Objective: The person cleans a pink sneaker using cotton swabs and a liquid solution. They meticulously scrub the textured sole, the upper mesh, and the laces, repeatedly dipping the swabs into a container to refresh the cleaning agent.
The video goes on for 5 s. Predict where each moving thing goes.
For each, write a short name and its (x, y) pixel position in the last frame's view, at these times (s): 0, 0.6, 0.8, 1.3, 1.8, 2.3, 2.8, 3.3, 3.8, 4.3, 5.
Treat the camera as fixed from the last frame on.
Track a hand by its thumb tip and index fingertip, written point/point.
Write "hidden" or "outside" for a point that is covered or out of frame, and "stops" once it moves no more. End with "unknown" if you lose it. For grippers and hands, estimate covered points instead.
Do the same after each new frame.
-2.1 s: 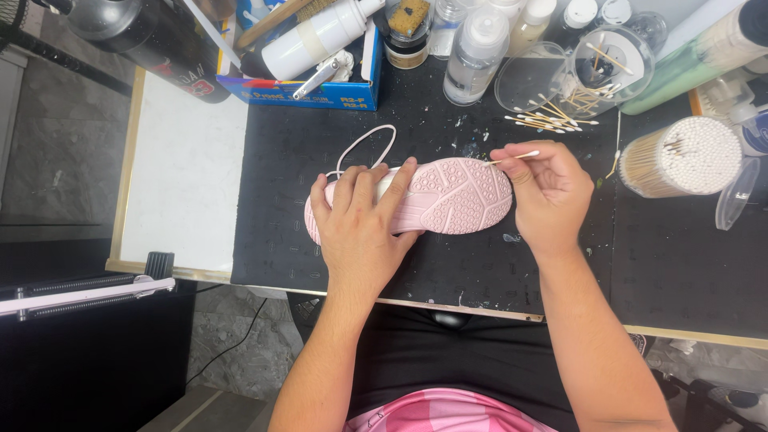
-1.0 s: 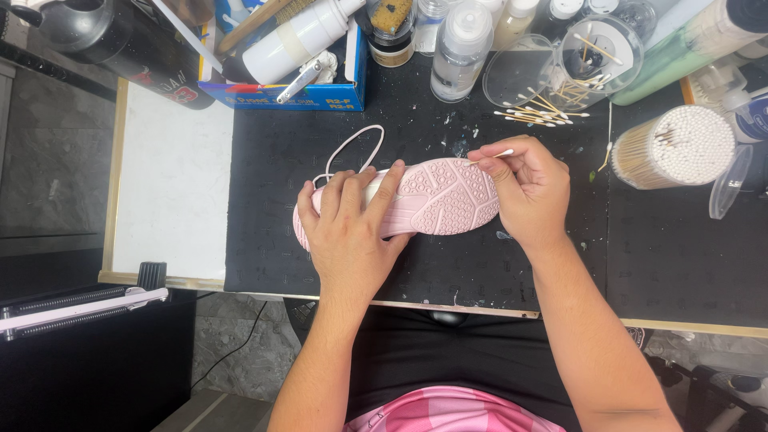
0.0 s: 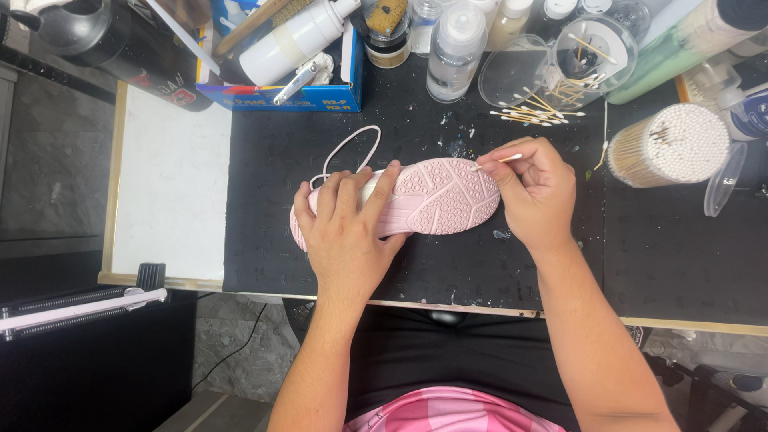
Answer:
cotton swab: (497, 162) (495, 171) (501, 174) (503, 182) (502, 192) (496, 193) (491, 190) (496, 181) (490, 179) (500, 185) (553, 196)
left hand: (408, 233)/(394, 163) (407, 233)/(393, 162) (408, 234)/(395, 162) (409, 233)/(396, 162) (407, 234)/(394, 161) (407, 235)/(393, 162) (406, 233)/(393, 162) (407, 233)/(393, 162) (406, 233)/(393, 162) (406, 233)/(394, 157) (395, 242)/(379, 160)
right hand: (488, 161)/(498, 156) (484, 173)/(495, 167) (492, 174)/(498, 169) (490, 183)/(499, 177) (487, 192)/(501, 189) (480, 192)/(496, 190) (480, 188)/(483, 186) (482, 183)/(493, 176) (475, 179)/(488, 175) (491, 186)/(499, 178) (553, 195)/(553, 177)

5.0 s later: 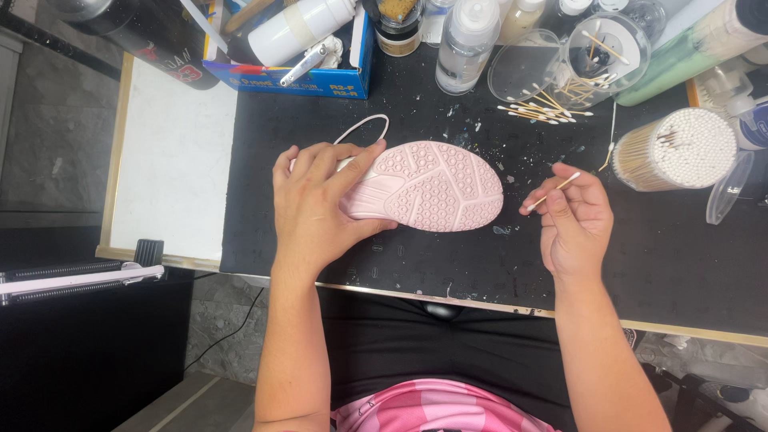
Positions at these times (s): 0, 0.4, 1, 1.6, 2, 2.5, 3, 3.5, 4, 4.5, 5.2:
pink sneaker: (390, 186) (400, 186) (403, 177) (414, 179) (416, 191) (419, 197) (425, 206) (439, 202) (427, 205) (433, 205) (424, 205)
cotton swab: (553, 191) (541, 208) (543, 213) (543, 203) (540, 198) (543, 196) (548, 196) (543, 196) (542, 194) stops
left hand: (391, 229)/(379, 144) (403, 221)/(379, 155) (403, 222)/(383, 140) (418, 220)/(397, 170) (406, 239)/(398, 214) (396, 243)/(326, 183) (378, 233)/(338, 183) (428, 211)/(425, 165) (356, 199)/(336, 168) (427, 174)/(435, 154) (356, 225)/(365, 215)
right hand: (553, 190)/(554, 172) (547, 205)/(535, 203) (549, 212)/(537, 210) (548, 200)/(537, 198) (545, 193)/(533, 192) (550, 193)/(542, 192) (555, 193)/(546, 192) (548, 193)/(542, 193) (544, 194)/(537, 192) (539, 194)/(534, 194) (535, 193)/(530, 192)

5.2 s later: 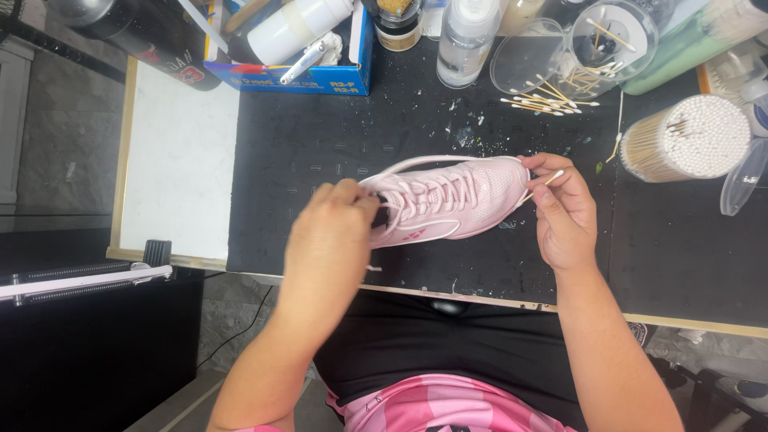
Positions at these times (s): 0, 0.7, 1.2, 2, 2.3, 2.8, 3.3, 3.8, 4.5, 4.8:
pink sneaker: (426, 202) (413, 210) (411, 212) (407, 213) (411, 212) (411, 205) (407, 211) (421, 209) stops
cotton swab: (540, 187) (483, 206) (452, 199) (377, 254) (429, 234) (395, 258) (418, 239) (536, 196) stops
left hand: (359, 223)/(367, 212) (370, 190)/(356, 190) (365, 242)/(359, 232) (347, 226)/(352, 211) (364, 228)/(357, 223) (360, 215)/(360, 211) (386, 231)/(385, 205) (367, 220)/(361, 215) (357, 238)/(362, 219) (397, 245)/(393, 197)
right hand: (538, 189)/(533, 187) (476, 210)/(485, 207) (443, 204)/(441, 199) (389, 263)/(382, 251) (421, 239)/(428, 238) (395, 263)/(393, 254) (414, 243)/(413, 247) (526, 194)/(532, 198) (523, 198)/(527, 199) (532, 193)/(532, 193)

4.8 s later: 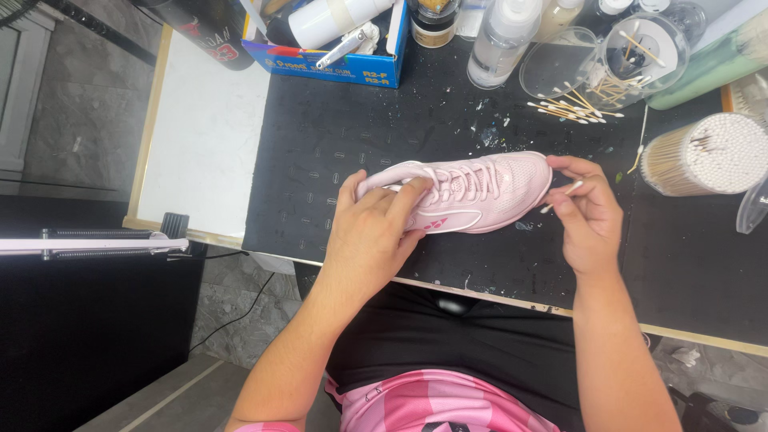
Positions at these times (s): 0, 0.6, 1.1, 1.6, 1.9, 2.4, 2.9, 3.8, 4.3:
pink sneaker: (451, 196) (477, 195) (471, 198) (467, 204) (444, 192) (461, 206) (472, 209) (381, 207) (384, 214)
cotton swab: (562, 197) (590, 199) (573, 193) (563, 188) (552, 189) (550, 190) (556, 186) (556, 18) (564, 15)
left hand: (424, 230)/(426, 181) (436, 206)/(420, 172) (432, 213)/(422, 182) (417, 289)/(389, 186) (417, 262)/(346, 177) (443, 273)/(395, 198) (452, 280)/(406, 212) (464, 245)/(484, 232) (481, 273)/(482, 181)
right hand: (558, 193)/(557, 193) (597, 197)/(587, 196) (574, 198)/(567, 193) (568, 186)/(562, 185) (556, 188)/(551, 186) (549, 190)/(545, 189) (548, 191)/(545, 188) (555, 26)/(557, 15) (550, 16)/(551, 14)

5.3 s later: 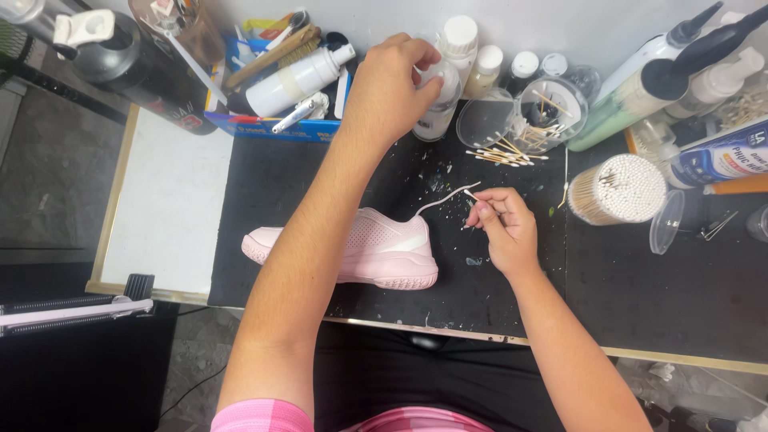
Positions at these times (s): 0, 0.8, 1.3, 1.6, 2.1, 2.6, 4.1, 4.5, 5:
pink sneaker: (358, 252) (358, 252) (358, 252) (358, 252) (358, 252) (358, 252) (334, 260) (328, 261) (339, 261)
cotton swab: (481, 203) (477, 200) (475, 198) (478, 199) (477, 199) (476, 200) (423, 256) stops
left hand: (438, 81)/(431, 60) (433, 85)/(429, 61) (439, 81)/(434, 57) (438, 83)/(434, 58) (439, 85)/(434, 59) (440, 82)/(435, 56) (331, 228)/(331, 205) (352, 273)/(343, 260) (377, 279)/(352, 246)
right hand: (480, 204)/(477, 198) (479, 202)/(474, 197) (477, 201)/(473, 195) (478, 202)/(474, 196) (478, 202)/(475, 196) (478, 202)/(475, 198) (419, 259)/(419, 253) (419, 265)/(416, 255) (421, 261)/(422, 252)

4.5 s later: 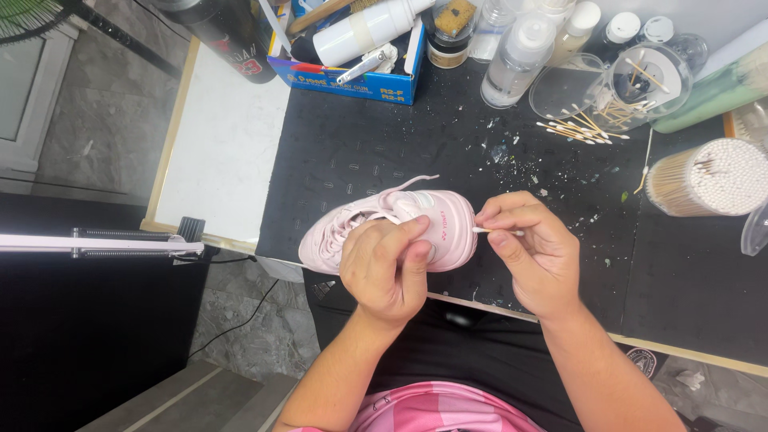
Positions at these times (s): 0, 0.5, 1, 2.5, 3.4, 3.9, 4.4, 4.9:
pink sneaker: (391, 222) (403, 223) (410, 229) stops
cotton swab: (497, 230) (495, 230) (478, 240) (478, 245) (478, 244) (584, 41) (587, 63) (493, 229)
left hand: (429, 236)/(421, 221) (454, 245)/(431, 207) (446, 236)/(421, 225) (437, 249)/(402, 242) (438, 247)/(402, 244) (460, 239)/(424, 240) (455, 236)/(420, 236) (443, 233)/(408, 233)
right hand: (493, 236)/(492, 226) (494, 234)/(497, 224) (475, 245)/(486, 232) (473, 253)/(477, 235) (475, 250)/(478, 234) (587, 46)/(586, 44) (570, 56)/(566, 55) (486, 235)/(484, 223)

